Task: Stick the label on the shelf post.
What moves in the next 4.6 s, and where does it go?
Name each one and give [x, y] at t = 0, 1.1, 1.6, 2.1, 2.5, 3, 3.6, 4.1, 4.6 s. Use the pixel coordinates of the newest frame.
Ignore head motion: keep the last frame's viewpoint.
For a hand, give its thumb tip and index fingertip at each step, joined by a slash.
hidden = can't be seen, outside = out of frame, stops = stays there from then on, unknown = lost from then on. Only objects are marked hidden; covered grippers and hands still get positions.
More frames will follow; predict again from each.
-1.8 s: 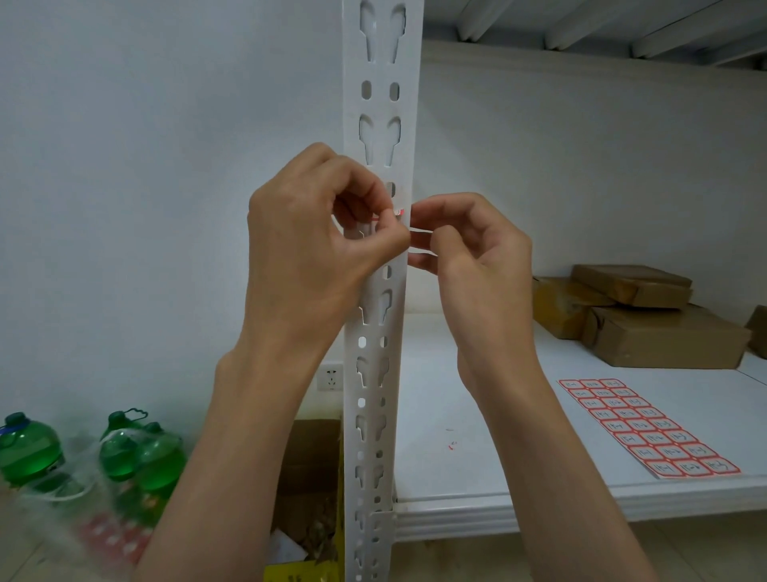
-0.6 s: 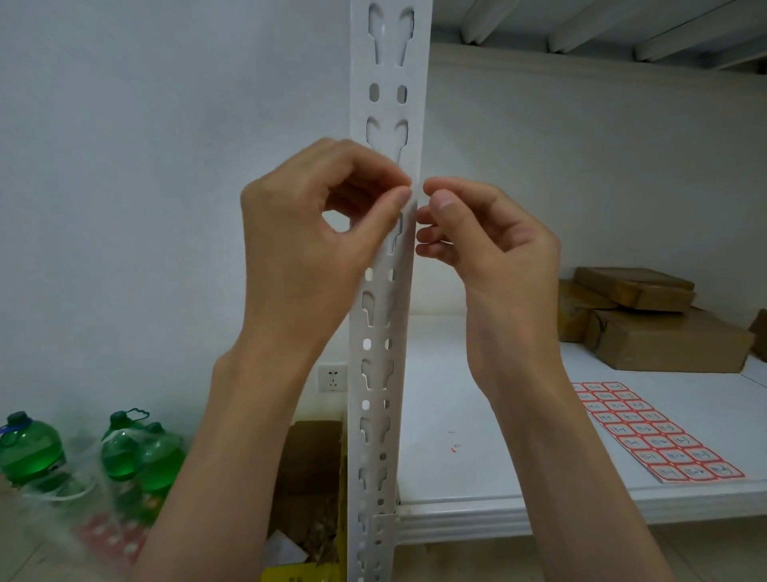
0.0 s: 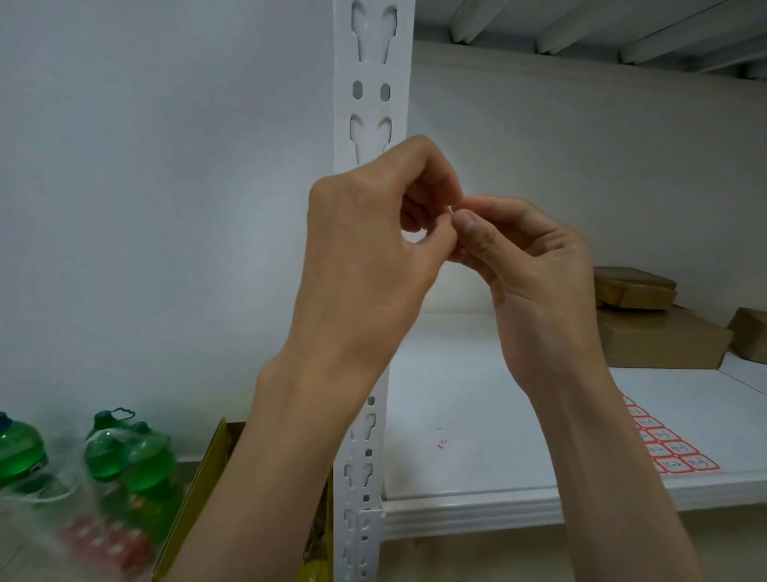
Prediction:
left hand: [456, 206]/[457, 197] [493, 264]/[515, 262] [485, 268]/[491, 278] [481, 294]/[491, 308] [477, 277]/[489, 289] [489, 253]/[495, 252] [385, 225]/[372, 196] [383, 207]/[376, 203] [368, 204]/[372, 207]
right hand: [465, 219]/[456, 204] [504, 262]/[473, 258] [460, 354]/[454, 356] [454, 398]/[461, 405] [463, 408]/[453, 405] [456, 382]/[456, 377] [427, 233]/[428, 214] [412, 228]/[411, 207] [411, 234]/[403, 211]

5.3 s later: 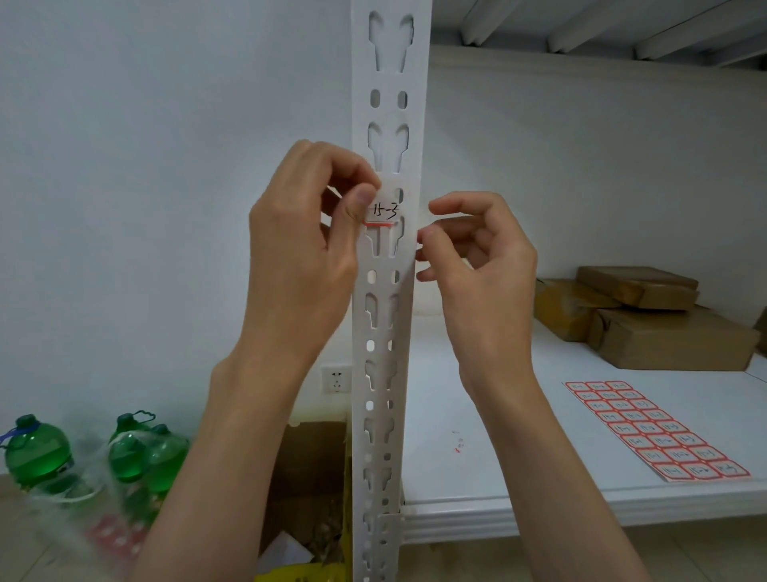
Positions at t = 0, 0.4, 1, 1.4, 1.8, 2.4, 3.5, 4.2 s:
left hand: [365, 179]/[369, 182] [363, 180]/[358, 170] [362, 183]/[356, 183] [367, 185]/[358, 185] [365, 183]/[359, 186] [365, 185]/[360, 191] [395, 208]/[384, 218] [348, 173]/[336, 173]
right hand: [429, 226]/[432, 210] [394, 219]/[404, 205] [407, 212]/[409, 209] [415, 208]/[411, 204] [408, 212]/[407, 206] [419, 213]/[407, 208] [452, 194]/[437, 190] [425, 199]/[423, 193]

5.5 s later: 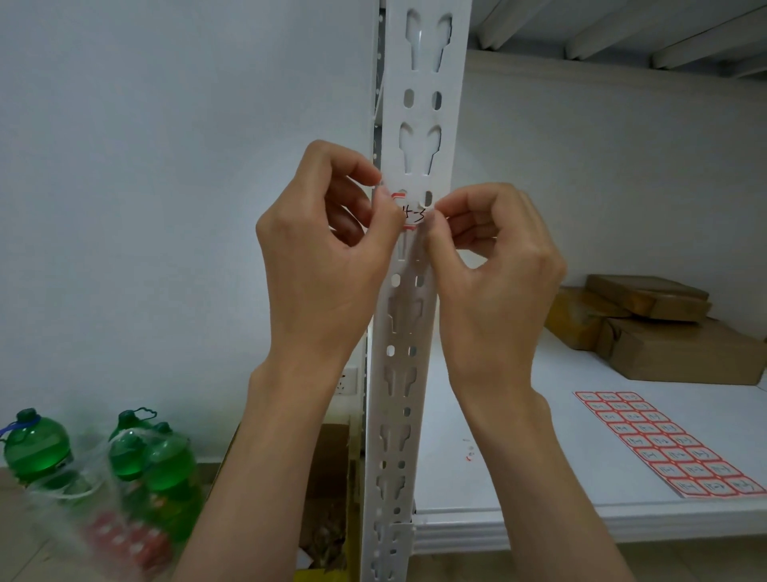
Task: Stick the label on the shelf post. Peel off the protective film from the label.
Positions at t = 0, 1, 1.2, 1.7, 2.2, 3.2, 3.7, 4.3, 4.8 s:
tiny white label scrap with black ink: hidden [416, 208] [417, 209] [418, 210] [474, 198] [568, 272] hidden hidden [561, 294]
left hand: [386, 174]/[374, 173] [393, 181]/[374, 177] [415, 186]/[376, 174] [414, 184]/[374, 179] [415, 179]/[381, 164] [546, 260]/[552, 263] [563, 280]/[564, 277] [584, 306]/[581, 300] [556, 293]/[560, 301]
right hand: [434, 211]/[438, 209] [427, 201]/[428, 204] [430, 200]/[427, 205] [434, 206]/[426, 211] [476, 203]/[484, 202] [572, 265]/[544, 282] [574, 287]/[554, 292] [569, 303]/[541, 307] [553, 304]/[550, 308]

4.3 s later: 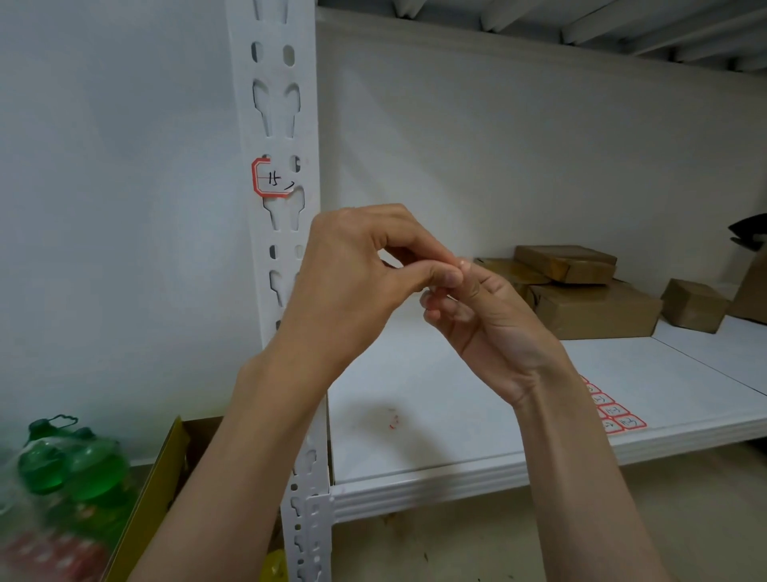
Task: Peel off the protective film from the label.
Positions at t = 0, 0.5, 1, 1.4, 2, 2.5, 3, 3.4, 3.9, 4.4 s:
tiny white label scrap with black ink: hidden [443, 259] [441, 260] [440, 261] hidden hidden [448, 272] [452, 273] hidden hidden
left hand: [457, 268]/[454, 262] [438, 258]/[441, 265] [431, 262]/[441, 263] [430, 266]/[436, 264] [453, 271]/[457, 279] [456, 279]/[450, 293] [442, 274]/[446, 273] [448, 273]/[451, 275] [446, 277]/[450, 276] [449, 279]/[452, 271]
right hand: [449, 266]/[428, 273] [434, 269]/[438, 274] [464, 261]/[451, 258] [447, 274]/[439, 254] [459, 271]/[441, 255] [455, 276]/[449, 278] [458, 272]/[441, 267] [457, 280]/[453, 268] [453, 286]/[448, 270] [454, 286]/[447, 270]

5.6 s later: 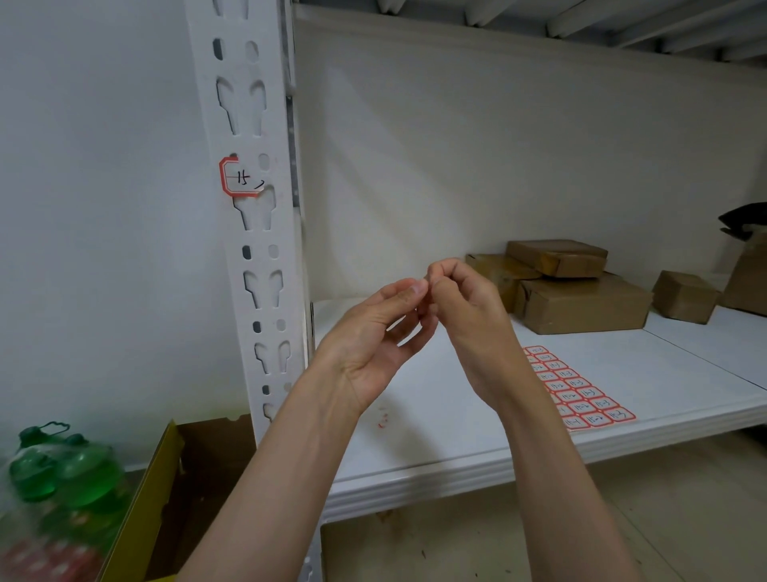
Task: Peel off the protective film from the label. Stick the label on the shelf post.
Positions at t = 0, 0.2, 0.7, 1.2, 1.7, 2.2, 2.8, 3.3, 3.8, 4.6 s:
left hand: [431, 287]/[425, 286] [427, 276]/[428, 274] [420, 281]/[437, 281] [408, 326]/[412, 318] [393, 327]/[404, 330] [392, 329]/[390, 323] [365, 378]/[382, 366] [366, 381]/[386, 375] [380, 377]/[388, 374] [250, 178]/[239, 167]
right hand: [430, 280]/[428, 289] [449, 265]/[443, 269] [438, 275]/[429, 278] [419, 309]/[411, 327] [422, 313]/[404, 337] [412, 339]/[404, 338] [398, 375]/[403, 384] [415, 382]/[392, 382] [426, 364]/[403, 359] [295, 186]/[294, 169]

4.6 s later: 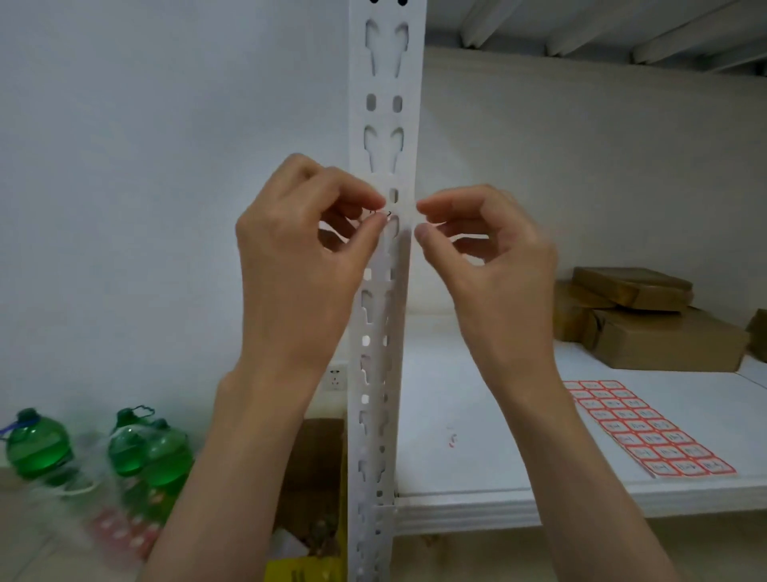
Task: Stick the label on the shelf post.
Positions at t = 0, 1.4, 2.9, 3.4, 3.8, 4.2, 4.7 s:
left hand: [384, 210]/[375, 200] [370, 214]/[358, 207] [377, 210]/[346, 185] [378, 214]/[367, 202] [380, 210]/[373, 212] [364, 212]/[375, 215] [375, 220]/[383, 218]
right hand: [421, 217]/[424, 203] [396, 217]/[396, 208] [392, 208]/[388, 202] [397, 218]/[386, 209] [418, 214]/[414, 212] stops

